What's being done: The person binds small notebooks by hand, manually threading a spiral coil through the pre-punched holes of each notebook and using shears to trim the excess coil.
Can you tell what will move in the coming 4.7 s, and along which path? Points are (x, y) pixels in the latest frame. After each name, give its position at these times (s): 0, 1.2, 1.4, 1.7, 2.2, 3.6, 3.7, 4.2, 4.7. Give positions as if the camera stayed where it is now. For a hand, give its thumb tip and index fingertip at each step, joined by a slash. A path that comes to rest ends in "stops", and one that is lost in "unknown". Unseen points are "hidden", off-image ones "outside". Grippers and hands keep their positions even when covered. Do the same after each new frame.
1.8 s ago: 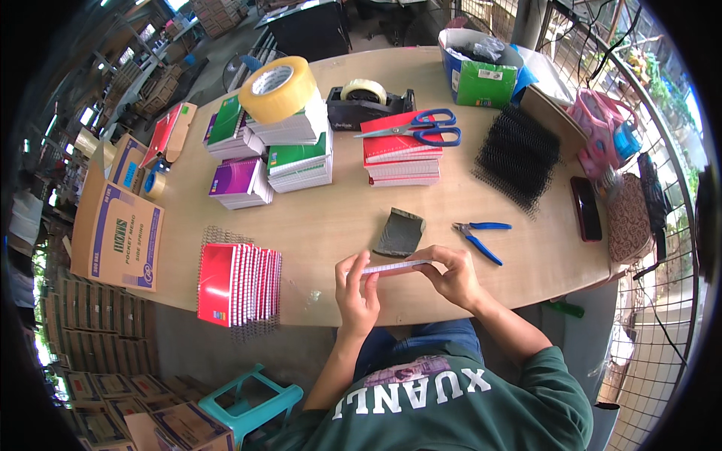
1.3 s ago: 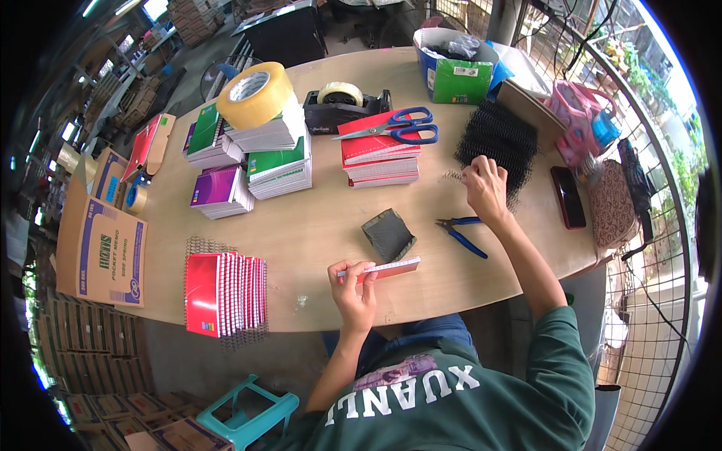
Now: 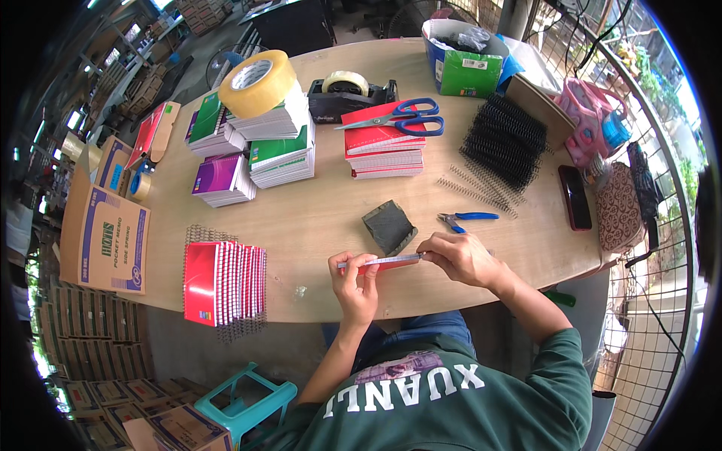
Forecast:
red pocket notebook: (384, 263) (376, 267) (377, 266) (382, 270) (382, 274) (386, 284) (396, 285) (202, 295) (195, 282)
dark grey rubber pad: (389, 228) (418, 242) (412, 242) (409, 254) (393, 249) (378, 238) stops
blue-handled wire cutters: (463, 220) (463, 220) (463, 220) (463, 220) (463, 220) (391, 261) (398, 259) (461, 217) (464, 221)
black spiral coil: (453, 255) (446, 277) (439, 279) (435, 274) (409, 281) (403, 270) (413, 275) (295, 281) (183, 277)
left hand: (380, 263)/(371, 259) (400, 271)/(360, 260) (399, 271)/(361, 259) (399, 272)/(361, 258) (356, 264)/(333, 245) (367, 265)/(340, 235) (369, 268)/(354, 248) (206, 240)/(210, 238) (254, 250)/(241, 220)
right hand: (426, 267)/(419, 245) (424, 261)/(410, 248) (425, 258)/(408, 252) (412, 261)/(397, 255) (396, 259)/(387, 253) (408, 263)/(394, 242) (414, 264)/(404, 244) (468, 224)/(466, 203) (449, 182)/(448, 152)

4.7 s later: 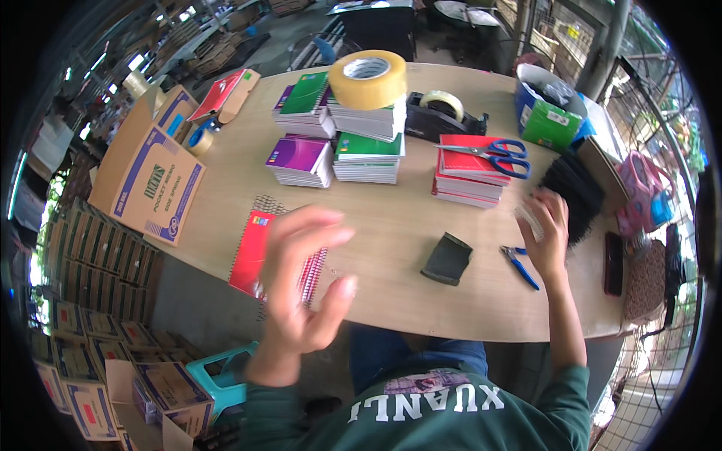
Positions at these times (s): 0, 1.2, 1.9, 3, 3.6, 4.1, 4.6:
red pocket notebook: (474, 156) (467, 117) (426, 305) (435, 290) (421, 292) (435, 289) (437, 293)
dark grey rubber pad: (447, 259) (447, 259) (447, 259) (447, 259) (479, 275) (472, 273) (471, 284)
blue and red scissors: (491, 154) (552, 177) (470, 159) stops
black spiral coil: hidden hidden (523, 236) (501, 291) (489, 296) (488, 309) (477, 309)
left hand: (347, 242)/(342, 209) (458, 107)/(467, 92) (424, 300)/(409, 292) (441, 291)/(416, 283) (439, 298)/(403, 281) (450, 298)/(417, 275) (450, 296)/(419, 272)
right hand: (516, 221)/(523, 193) (543, 194)/(553, 170) (512, 240)/(513, 233) (469, 299)/(472, 285) (475, 279)/(461, 268) (477, 285)/(466, 280) (464, 282)/(459, 276)

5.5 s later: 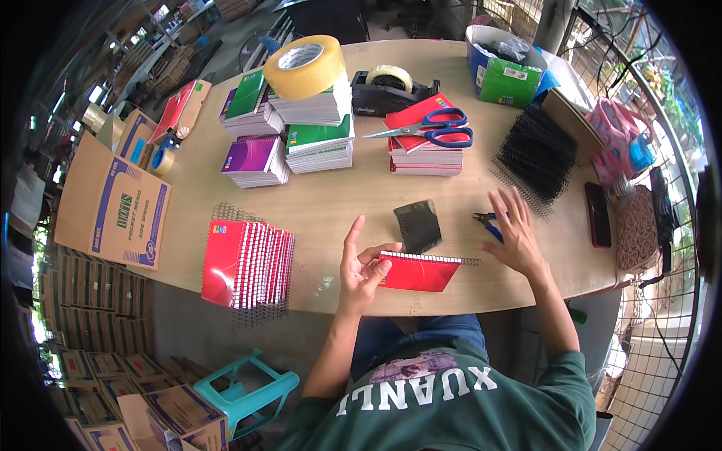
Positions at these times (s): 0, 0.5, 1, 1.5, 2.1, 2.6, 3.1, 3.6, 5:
red pocket notebook: (417, 272) (425, 278) (429, 274) (217, 257) stops
red pocket notebook: (423, 121) (423, 121) (423, 121) (423, 121) (423, 121) (415, 118) (412, 111) (402, 171) (418, 272)
blue-handled wire cutters: (491, 224) (449, 224) (441, 250) (504, 224) stops
black spiral coil: (430, 257) (439, 263) (433, 255) (193, 245) (204, 247) stops
left hand: (392, 259)/(359, 218) (405, 260)/(373, 216) (399, 260)/(373, 227) (194, 283)/(183, 270) (240, 275)/(209, 258) (429, 109)/(451, 104) (414, 97)/(416, 86) (356, 163)/(347, 118) (422, 272)/(407, 263)
right hand: (482, 235)/(487, 196) (458, 243)/(435, 226) (454, 251)/(445, 228) (505, 228)/(507, 210) (484, 186)/(484, 166) (430, 154)/(420, 125) (431, 150)/(421, 126) (485, 159)/(491, 149) (468, 271)/(465, 264)

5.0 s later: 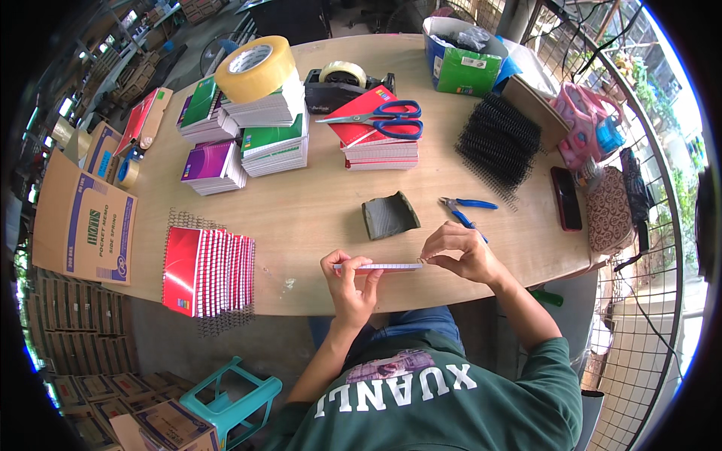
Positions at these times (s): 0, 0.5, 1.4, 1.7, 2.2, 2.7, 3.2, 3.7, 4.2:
dark grey rubber pad: (390, 215) (390, 215) (398, 222) (416, 254) (414, 256) (388, 241) stops
blue-handled wire cutters: (465, 211) (465, 211) (465, 211) (465, 211) (465, 211) (465, 211) (465, 211) (462, 214) (395, 224)
black spiral coil: (442, 256) (452, 257) (445, 273) (438, 282) (426, 274) (418, 267) (402, 264) (390, 254) (398, 260)
left hand: (383, 268)/(367, 261) (382, 269)/(364, 264) (389, 275)/(355, 262) (392, 273)/(358, 258) (393, 271)/(356, 254) (384, 264)/(351, 241) (357, 254)/(333, 231) (348, 254)/(320, 226) (356, 257)/(322, 218)
right hand: (430, 264)/(426, 257) (426, 267)/(423, 254) (416, 237)/(372, 217) (425, 266)/(413, 258) (417, 249)/(408, 247) (390, 250)/(389, 239) (376, 248)/(377, 237) (462, 225)/(470, 198) (407, 244)/(381, 232)

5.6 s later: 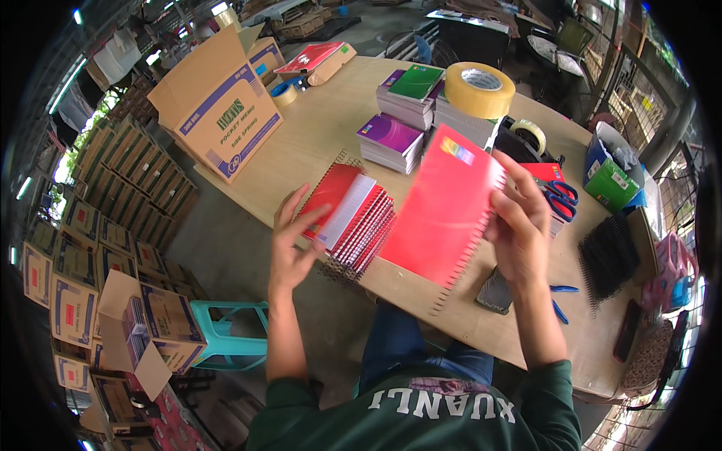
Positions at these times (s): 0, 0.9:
red pocket notebook: (443, 206) (343, 205)
black spiral coil: (472, 245) (326, 189)
left hand: (312, 230)/(321, 202) (281, 242)/(251, 208)
right hand: (493, 194)/(489, 156) (440, 219)/(451, 192)

